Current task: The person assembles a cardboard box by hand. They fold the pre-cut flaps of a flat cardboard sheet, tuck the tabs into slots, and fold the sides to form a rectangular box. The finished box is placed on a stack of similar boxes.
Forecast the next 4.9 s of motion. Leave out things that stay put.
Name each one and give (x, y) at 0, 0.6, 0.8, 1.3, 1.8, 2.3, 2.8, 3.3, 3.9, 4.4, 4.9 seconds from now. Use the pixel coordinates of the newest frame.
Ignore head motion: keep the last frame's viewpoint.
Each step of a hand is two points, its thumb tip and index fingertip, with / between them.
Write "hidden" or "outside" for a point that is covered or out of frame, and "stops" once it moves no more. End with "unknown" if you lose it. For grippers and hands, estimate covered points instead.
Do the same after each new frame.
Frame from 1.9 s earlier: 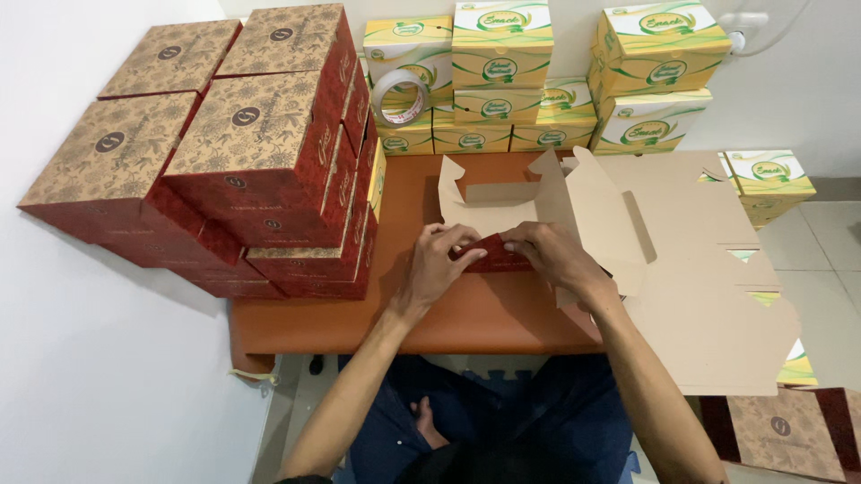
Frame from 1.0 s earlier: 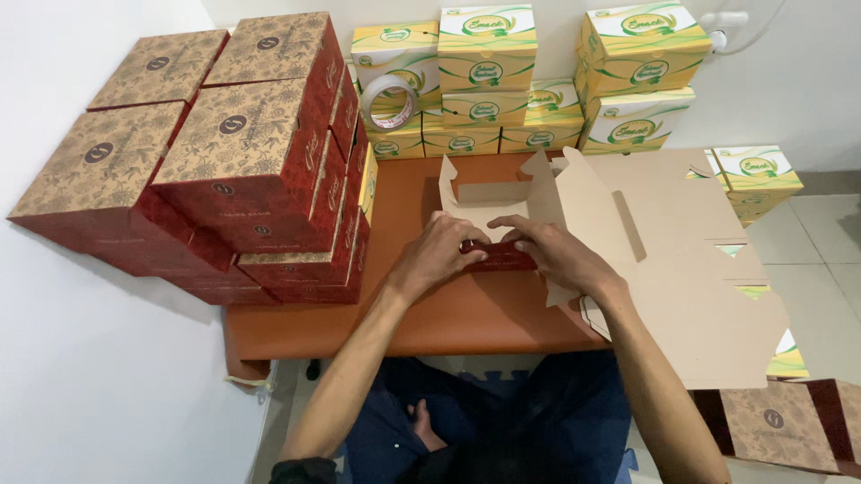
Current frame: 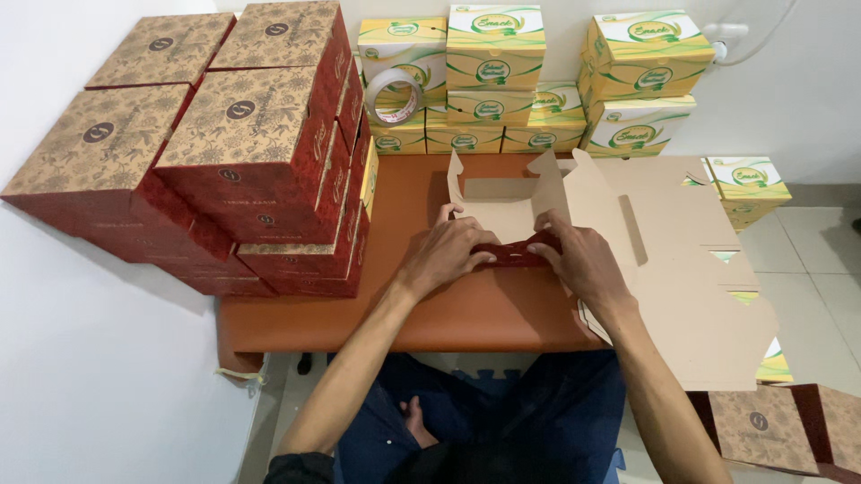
red and tan cardboard box: (522, 222) (520, 220) (518, 218) (517, 217) (516, 217) (514, 218) (513, 218) (513, 216) (504, 228) (497, 236) (502, 237)
left hand: (493, 259)/(498, 247) (492, 257)/(498, 245) (492, 257)/(497, 245) (491, 258)/(496, 247) (492, 258)/(495, 246) (494, 262)/(500, 240) (494, 264)/(497, 244) (490, 258)/(497, 247) (480, 217)/(488, 217) (432, 285)/(463, 261) (438, 248)/(478, 241)
right hand: (535, 249)/(536, 228) (527, 252)/(523, 243) (521, 251)/(521, 240) (515, 257)/(513, 247) (516, 251)/(514, 244) (522, 250)/(518, 241) (519, 252)/(520, 253) (513, 253)/(512, 246) (508, 273)/(505, 265) (558, 241)/(544, 241) (508, 286)/(502, 281)

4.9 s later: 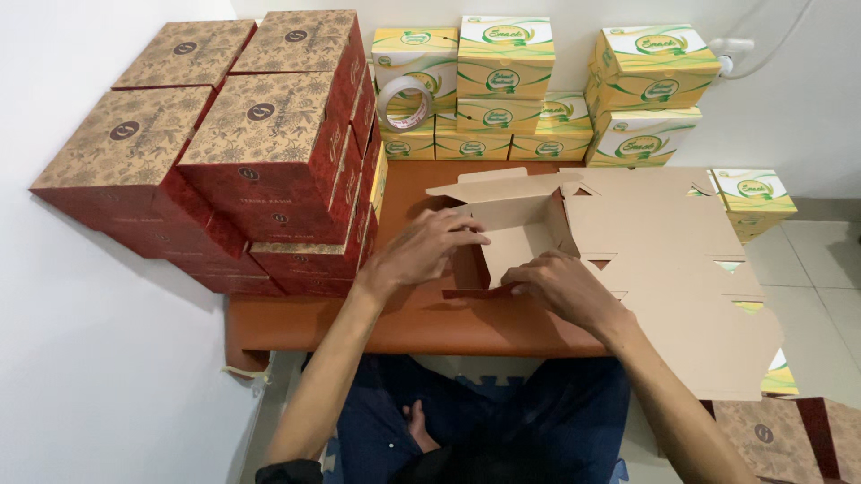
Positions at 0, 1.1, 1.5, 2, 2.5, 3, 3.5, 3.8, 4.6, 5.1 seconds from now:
red and tan cardboard box: (509, 242) (504, 224) stops
left hand: (446, 251)/(485, 245) (498, 261)/(495, 255) (496, 265)/(495, 256) (493, 265)/(493, 257) (496, 267)/(498, 255) (499, 267)/(500, 249) (492, 227)/(510, 229) (466, 278)/(484, 277) (492, 253)/(491, 232) (492, 252)/(496, 245)
right hand: (513, 290)/(508, 285) (542, 257)/(547, 242) (541, 258)/(552, 250) (535, 256)/(551, 253) (519, 260)/(524, 251) (514, 262)/(516, 250) (513, 257)/(510, 240) (516, 259)/(511, 243) stops

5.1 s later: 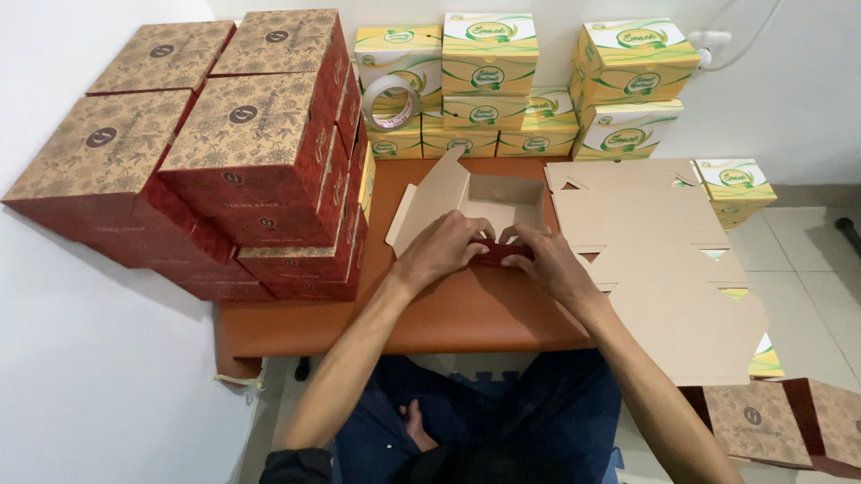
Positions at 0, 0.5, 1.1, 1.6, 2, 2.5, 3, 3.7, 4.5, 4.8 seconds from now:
red and tan cardboard box: (492, 219) (494, 220) (493, 219) (490, 221) (498, 243) (499, 246) (492, 241) stops
left hand: (483, 249)/(487, 242) (485, 250)/(488, 243) (486, 263)/(494, 250) (488, 254)/(488, 251) (471, 276)/(477, 271) (439, 208)/(398, 203) (429, 203)/(405, 173) (437, 216)/(443, 194) (441, 250)/(453, 213) (437, 256)/(453, 214)
right hand: (508, 261)/(503, 242) (507, 260)/(502, 236) (505, 261)/(509, 249) (515, 259)/(510, 252) (542, 226)/(541, 205) (522, 175)/(539, 160) (525, 171)/(540, 149) (546, 212)/(540, 185) (536, 238)/(525, 206) (534, 240)/(523, 208)

